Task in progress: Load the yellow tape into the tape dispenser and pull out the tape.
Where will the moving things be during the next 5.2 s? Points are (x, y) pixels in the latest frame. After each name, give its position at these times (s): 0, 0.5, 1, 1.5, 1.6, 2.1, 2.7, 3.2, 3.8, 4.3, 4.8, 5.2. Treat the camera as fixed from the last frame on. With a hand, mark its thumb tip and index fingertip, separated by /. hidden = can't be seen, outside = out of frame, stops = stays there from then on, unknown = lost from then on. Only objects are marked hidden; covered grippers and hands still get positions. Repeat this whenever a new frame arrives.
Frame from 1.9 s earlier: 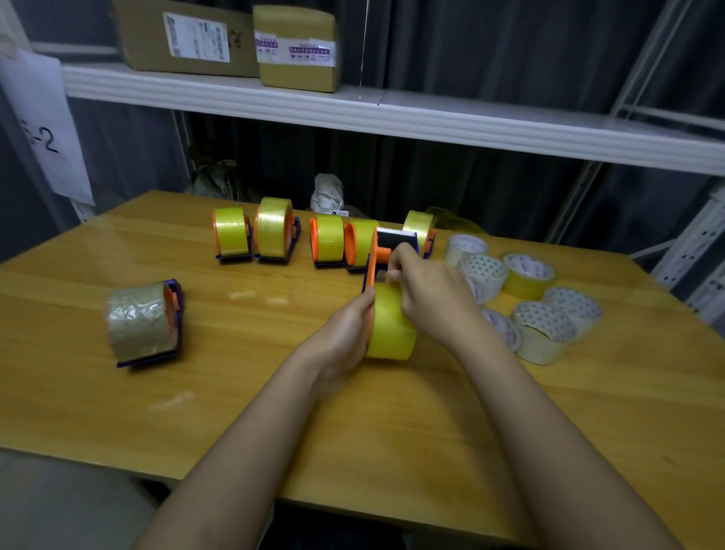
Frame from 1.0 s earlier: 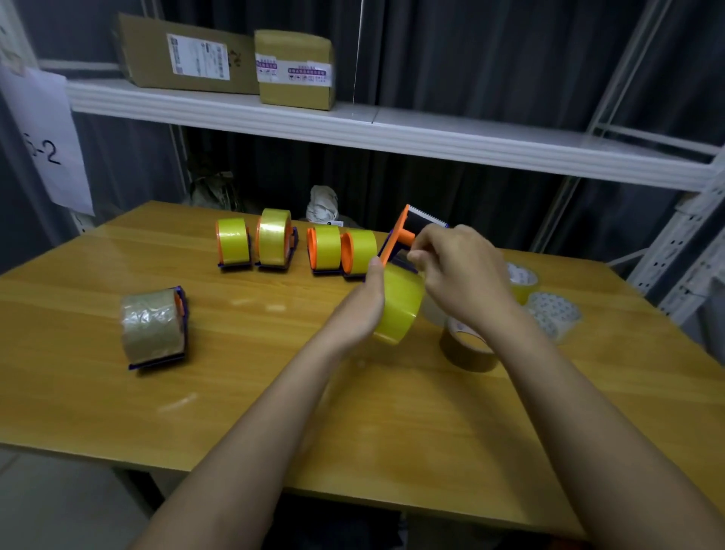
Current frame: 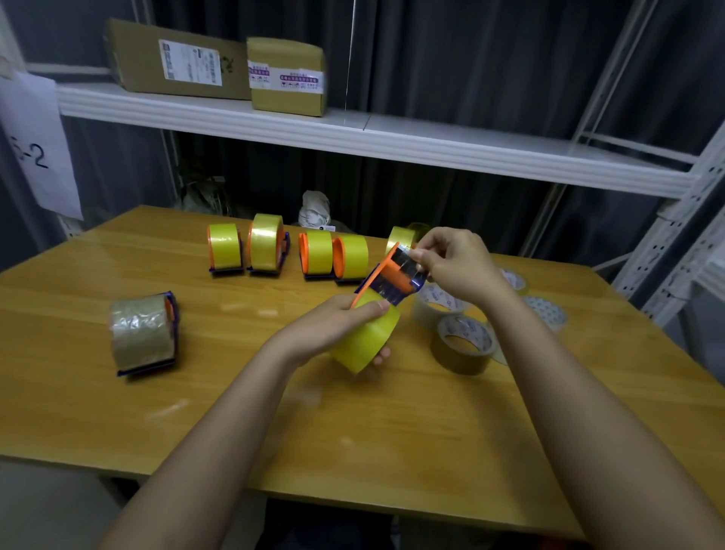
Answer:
tape dispenser with yellow tape roll: (375, 315) (363, 311) (384, 321) (383, 309) (384, 311) (397, 301) (387, 312) (380, 312) (381, 316) (377, 312) (376, 312) (367, 312)
left hand: (393, 306)/(390, 320) (371, 284)/(378, 315) (366, 293)/(399, 311) (373, 282)/(403, 293) (377, 286)/(401, 293) (373, 273)/(407, 297) (396, 288)/(388, 294) (388, 293)/(375, 296) (394, 295)/(378, 290) (392, 292)/(375, 289) (391, 288)/(382, 294) (384, 291)/(370, 294)
right hand: (412, 249)/(413, 256) (397, 246)/(397, 252) (376, 247)/(377, 250) (390, 290)/(372, 283) (410, 306)/(383, 291) (402, 275)/(399, 274) (425, 233)/(428, 239) (435, 243)/(436, 255) (406, 227)/(407, 235) (393, 221)/(389, 224) (410, 228)/(405, 230) (417, 240)/(417, 249)

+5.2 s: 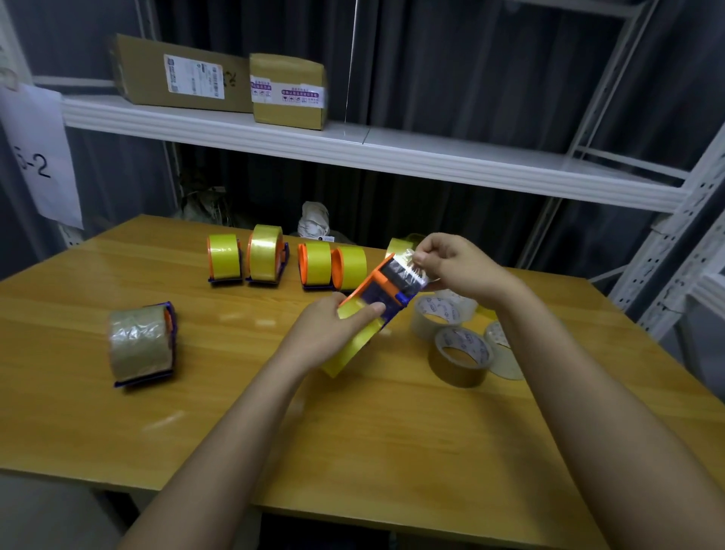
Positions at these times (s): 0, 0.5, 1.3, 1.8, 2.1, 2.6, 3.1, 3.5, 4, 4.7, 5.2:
tape dispenser with yellow tape roll: (364, 322) (358, 330) (351, 336) (355, 343) (356, 339) (356, 327) (358, 322) (353, 326) (346, 317) (354, 326) (363, 322)
left hand: (381, 301)/(367, 304) (378, 317)/(366, 318) (368, 332)/(372, 332) (372, 322)/(370, 345) (375, 321)/(374, 338) (355, 289)/(359, 332) (361, 288)/(347, 327) (356, 298)/(346, 328) (349, 296)/(354, 314) (372, 304)/(371, 315) (365, 301)/(363, 311)
right hand: (413, 251)/(414, 260) (411, 266)/(413, 275) (402, 255)/(405, 265) (400, 257)/(401, 265) (403, 251)/(403, 256) (414, 247)/(412, 257) (422, 232)/(420, 240) (415, 243)/(415, 251) (414, 234)/(411, 243) (431, 243)/(427, 250) (415, 276)/(401, 270)

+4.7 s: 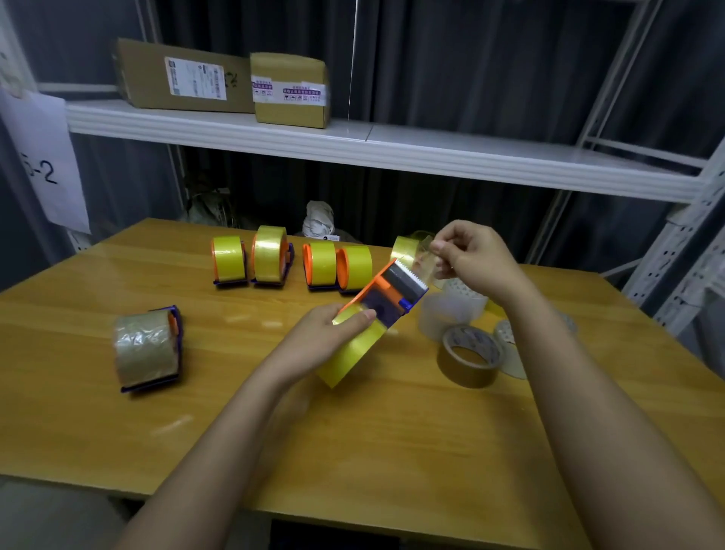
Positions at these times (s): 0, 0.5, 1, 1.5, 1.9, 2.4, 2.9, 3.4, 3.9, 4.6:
tape dispenser with yellow tape roll: (360, 329) (369, 325) (339, 295) (349, 295) (350, 305) (360, 311) (355, 303) stops
left hand: (378, 306)/(377, 317) (371, 303)/(369, 313) (333, 275)/(335, 284) (351, 285)/(348, 297) (357, 282)/(349, 303) (362, 293)/(360, 311) (355, 282)/(353, 301) (363, 282)/(350, 304) (364, 282)/(353, 307) (356, 278)/(357, 300)
right hand: (438, 242)/(434, 249) (422, 276)/(407, 270) (452, 239)/(443, 228) (400, 273)/(393, 251) (373, 279)/(378, 276) (424, 265)/(426, 257) (426, 232)/(416, 223) (414, 239)/(406, 234) (414, 239)/(414, 222) (407, 251)/(395, 244)

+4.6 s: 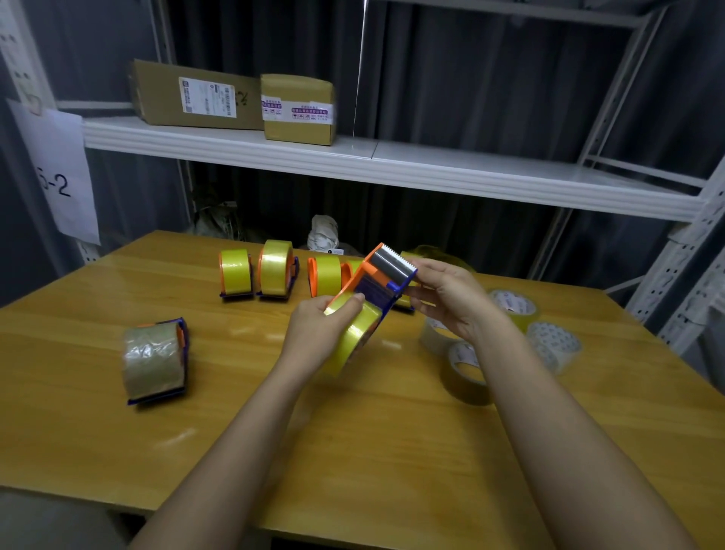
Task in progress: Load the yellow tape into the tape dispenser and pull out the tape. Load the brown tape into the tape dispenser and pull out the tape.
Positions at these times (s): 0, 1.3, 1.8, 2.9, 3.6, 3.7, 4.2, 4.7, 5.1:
tape dispenser with yellow tape roll: (362, 314) (190, 248) (173, 252) (179, 274) stops
tape dispenser with brown tape roll: (156, 361) (156, 361) (156, 361) (179, 338) (315, 333) (319, 340) (326, 347) stops
left hand: (361, 293)/(361, 315) (167, 206)/(173, 234) (161, 218)/(170, 232) (158, 260)/(171, 286) (300, 277)/(314, 287) (307, 287)/(321, 295) (318, 311)/(326, 302) (312, 325)/(322, 298) (312, 328)/(321, 300)
right hand: (411, 267)/(399, 260) (182, 239)/(198, 245) (200, 236)/(202, 233) (152, 353)/(182, 301) (333, 340)/(333, 288) (334, 349)/(335, 302) (336, 346)/(341, 309) (333, 343)/(336, 308) (329, 341)/(333, 309)

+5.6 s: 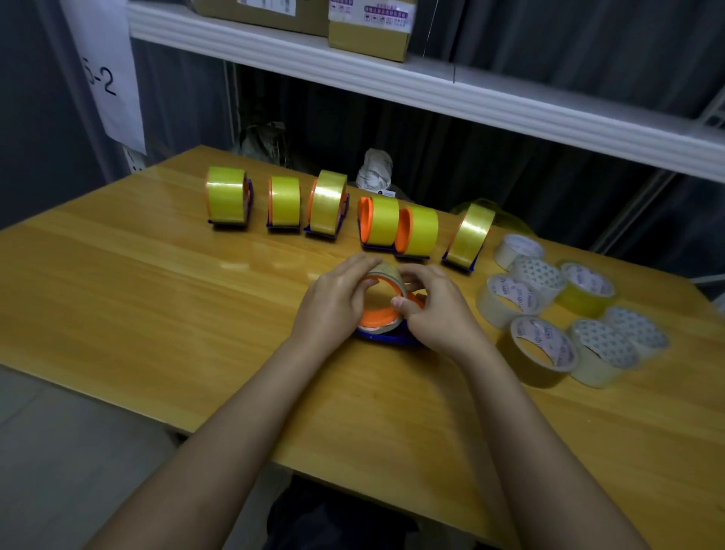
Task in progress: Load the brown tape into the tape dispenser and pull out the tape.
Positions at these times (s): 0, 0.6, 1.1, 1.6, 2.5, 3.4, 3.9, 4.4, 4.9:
tape dispenser with brown tape roll: (382, 303) (378, 299) (377, 298) (381, 300) (393, 275) (404, 260) (408, 269) (401, 282) (407, 279)
left hand: (368, 279)/(379, 253) (369, 276)/(366, 239) (351, 279)/(357, 241) (354, 279)/(357, 243) (367, 257)/(369, 229) (386, 251)/(370, 245) (398, 252)/(391, 231) (381, 270)/(376, 283) (383, 259)/(376, 266)
right hand: (391, 295)/(396, 260) (388, 294)/(394, 264) (386, 293)/(398, 252) (396, 292)/(404, 255) (406, 273)/(429, 253) (416, 261)/(419, 236) (420, 259)/(415, 239) (415, 274)/(409, 258) (428, 270)/(428, 250)

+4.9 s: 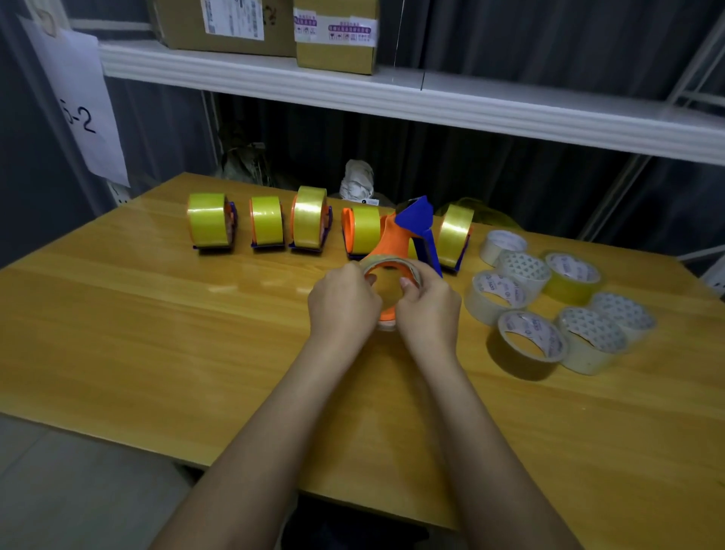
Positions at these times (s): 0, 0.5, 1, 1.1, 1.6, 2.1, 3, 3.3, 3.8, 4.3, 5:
tape dispenser with brown tape roll: (392, 286) (400, 276) (389, 273) (392, 273) (379, 274) (370, 266) (360, 302) (381, 289) (384, 290) (382, 281) (388, 252)
left hand: (365, 269)/(360, 276) (353, 217)/(383, 266) (368, 232)/(391, 256) (370, 240)/(385, 259) (356, 259)/(373, 276) (343, 245)/(365, 262) (361, 245)/(368, 272) (369, 216)/(357, 230) (362, 269)/(358, 237) (367, 262)/(357, 233) (362, 261)/(344, 217)
right hand: (410, 276)/(409, 256) (415, 270)/(414, 248) (407, 232)/(389, 239) (413, 223)/(369, 251) (385, 252)/(380, 257) (372, 247)/(376, 242) (368, 294)/(360, 249) (394, 264)/(390, 270) (386, 275)/(387, 256) (390, 269)/(396, 242) (418, 256)/(414, 230)

